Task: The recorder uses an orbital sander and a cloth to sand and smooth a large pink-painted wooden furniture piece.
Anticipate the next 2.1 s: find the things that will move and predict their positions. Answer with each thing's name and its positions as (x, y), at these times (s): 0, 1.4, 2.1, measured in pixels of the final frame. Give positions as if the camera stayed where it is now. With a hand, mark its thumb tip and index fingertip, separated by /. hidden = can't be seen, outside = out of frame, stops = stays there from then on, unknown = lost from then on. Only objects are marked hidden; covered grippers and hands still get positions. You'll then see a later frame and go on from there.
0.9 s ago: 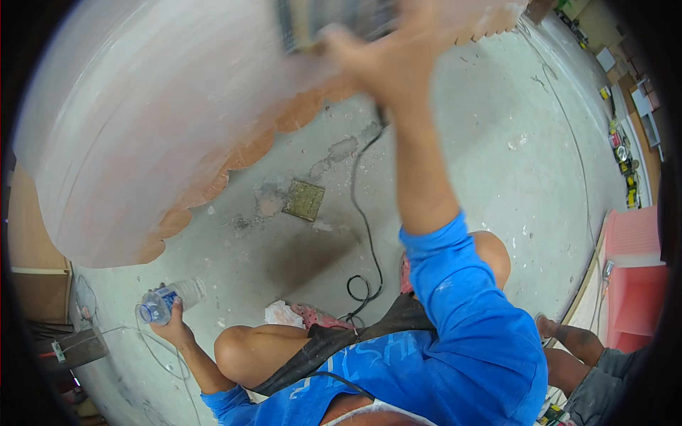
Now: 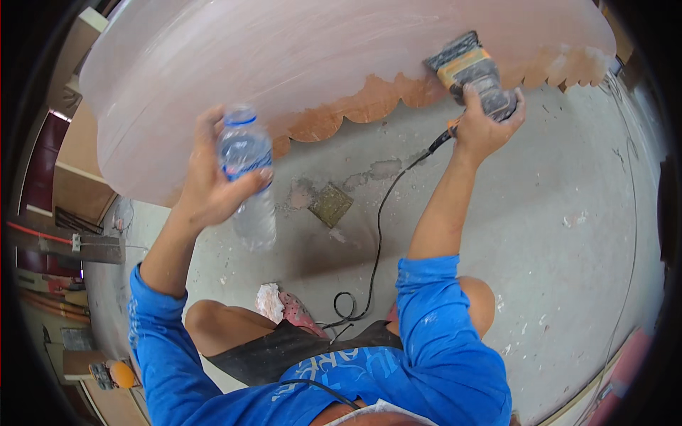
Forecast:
black and orange orbital sander: (472, 77) (473, 85) (402, 85)
clear plastic water bottle: (248, 176) (278, 39) (207, 233)
left hand: (262, 169)/(228, 105) outside (206, 232)/(193, 210)
right hand: (471, 86)/(516, 90) (462, 99)/(511, 93) (396, 103)/(446, 88)

